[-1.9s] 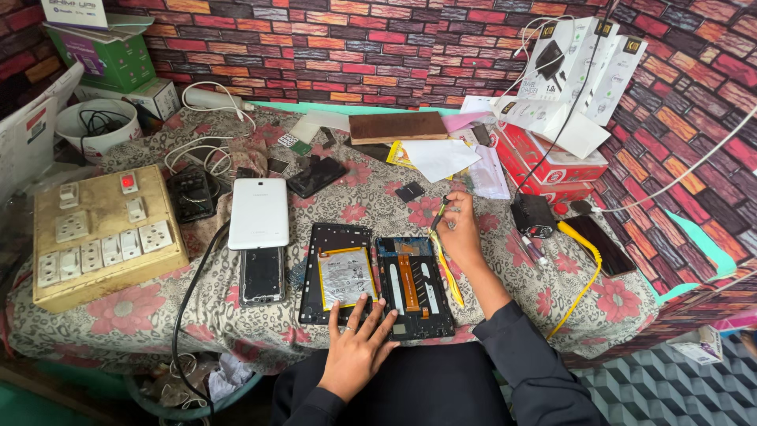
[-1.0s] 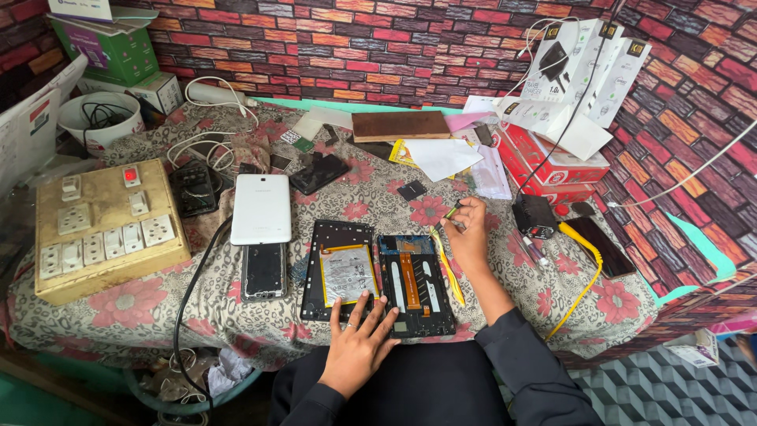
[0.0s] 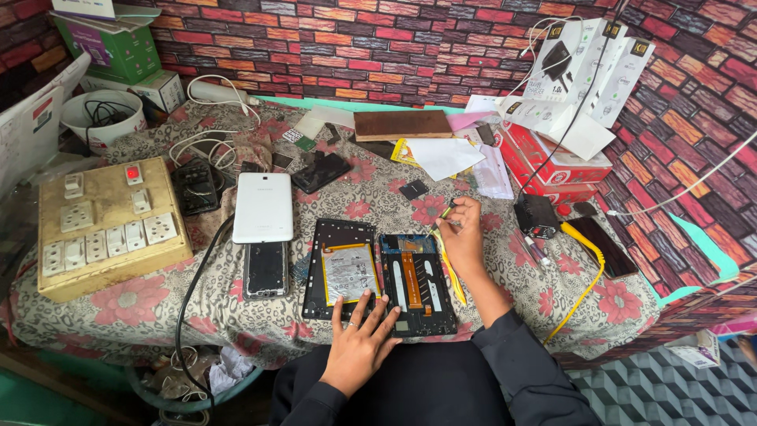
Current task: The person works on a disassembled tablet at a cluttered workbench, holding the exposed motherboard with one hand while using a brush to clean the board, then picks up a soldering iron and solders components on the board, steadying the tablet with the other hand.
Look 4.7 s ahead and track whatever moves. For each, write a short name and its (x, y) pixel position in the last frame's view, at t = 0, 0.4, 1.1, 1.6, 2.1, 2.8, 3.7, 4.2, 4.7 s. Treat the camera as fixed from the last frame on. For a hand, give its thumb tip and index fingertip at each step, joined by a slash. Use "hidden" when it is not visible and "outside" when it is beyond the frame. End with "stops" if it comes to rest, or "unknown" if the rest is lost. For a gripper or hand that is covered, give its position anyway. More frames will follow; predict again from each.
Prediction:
small yellow-green precision screwdriver: (445, 214) (428, 218) (444, 227) (444, 227) (440, 228) (432, 220) (433, 222) stops
right hand: (438, 222)/(455, 201) (424, 224)/(439, 204) (438, 235)/(455, 215) (439, 235)/(456, 215) (433, 235)/(451, 214) (428, 230)/(437, 204) (427, 233)/(443, 205) stops

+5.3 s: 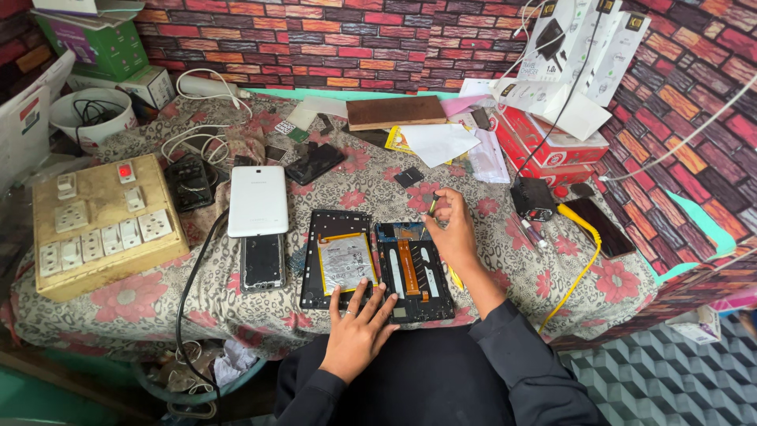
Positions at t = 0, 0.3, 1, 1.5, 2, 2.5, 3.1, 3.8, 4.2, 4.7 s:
right hand: (426, 219)/(441, 192) (428, 217)/(440, 189) (425, 221)/(439, 190) (423, 222)/(436, 190) (420, 221)/(429, 189) (422, 236)/(423, 232) (418, 238)/(424, 235) (424, 231)/(422, 226) (432, 217)/(446, 181) (430, 219)/(442, 186)

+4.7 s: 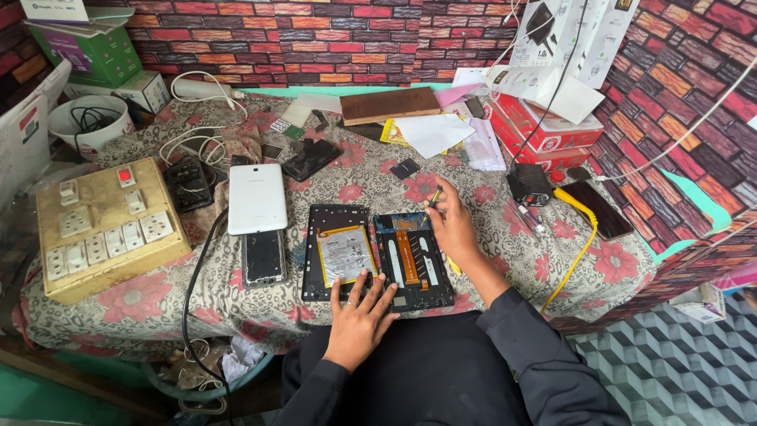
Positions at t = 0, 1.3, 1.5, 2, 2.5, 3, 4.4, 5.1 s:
right hand: (428, 210)/(439, 176) (426, 210)/(435, 180) (426, 210)/(433, 180) (425, 210)/(433, 180) (425, 210)/(438, 179) (427, 211)/(435, 183) (432, 221)/(424, 218) (419, 230)/(425, 227)

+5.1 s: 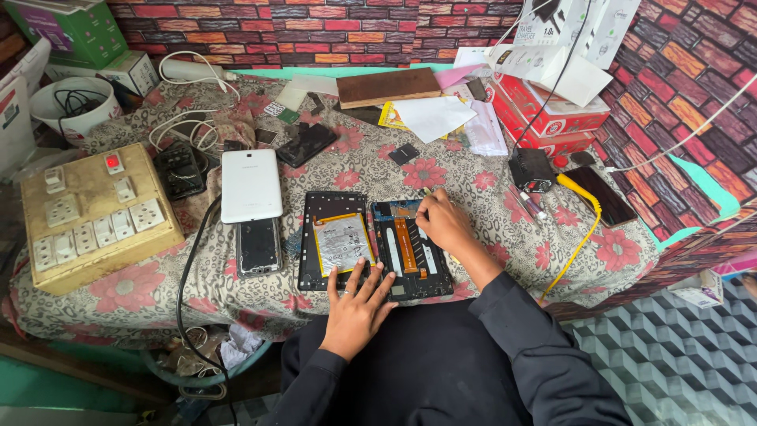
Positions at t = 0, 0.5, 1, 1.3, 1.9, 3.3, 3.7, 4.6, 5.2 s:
small yellow-green precision screwdriver: (428, 194) (451, 198) (446, 194) (436, 194) (431, 193) (432, 201) (423, 205) (389, 194) (386, 196)
right hand: (418, 217)/(424, 213) (447, 217)/(452, 216) (444, 208)/(442, 205) (432, 211)/(430, 201) (431, 208)/(431, 206) (439, 202)/(435, 173) (423, 211)/(432, 180) (387, 204)/(395, 176) (381, 207)/(393, 178)

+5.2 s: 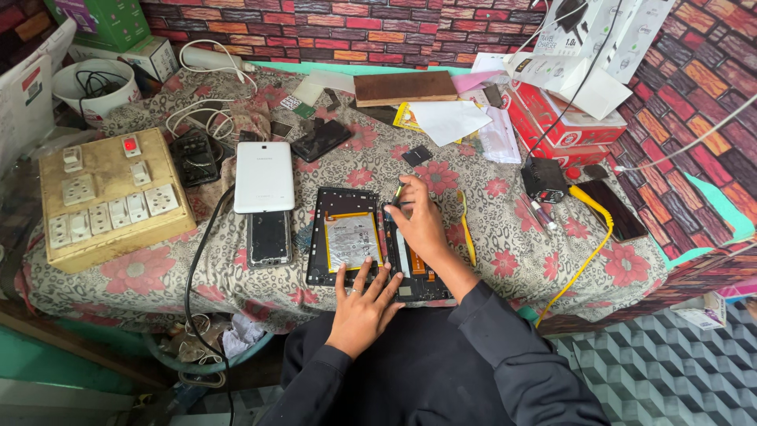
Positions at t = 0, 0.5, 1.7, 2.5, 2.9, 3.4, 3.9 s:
right hand: (390, 207)/(404, 178) (392, 209)/(399, 179) (391, 200)/(401, 172) (396, 190)/(408, 163) (388, 216)/(387, 213) (380, 222)/(386, 217) (380, 225)/(384, 209)

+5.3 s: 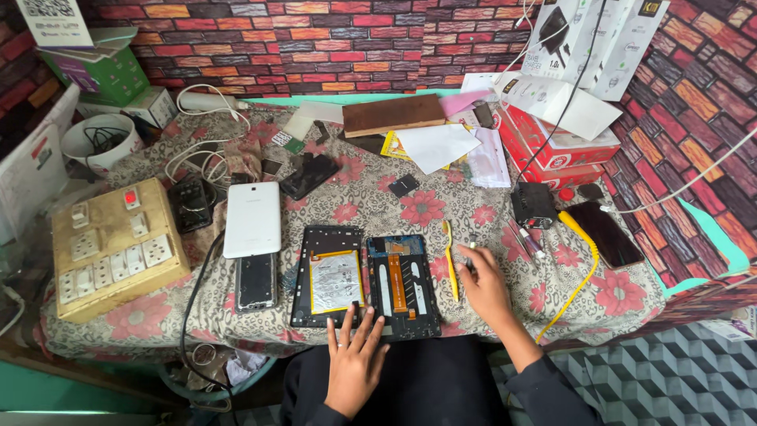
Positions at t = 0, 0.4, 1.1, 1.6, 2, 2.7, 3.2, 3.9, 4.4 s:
small yellow-green precision screwdriver: (470, 254) (480, 260) (484, 247) (401, 227) (396, 227) (405, 224) stops
left hand: (386, 348)/(381, 319) (421, 327)/(410, 292) (431, 322)/(407, 280) (412, 354)/(400, 310) (393, 360)/(395, 329) stops
right hand: (460, 266)/(459, 247) (472, 268)/(482, 241) (470, 260)/(498, 230) (394, 231)/(410, 210) (388, 231)/(402, 209) (398, 230)/(411, 208) (406, 231)/(420, 211) stops

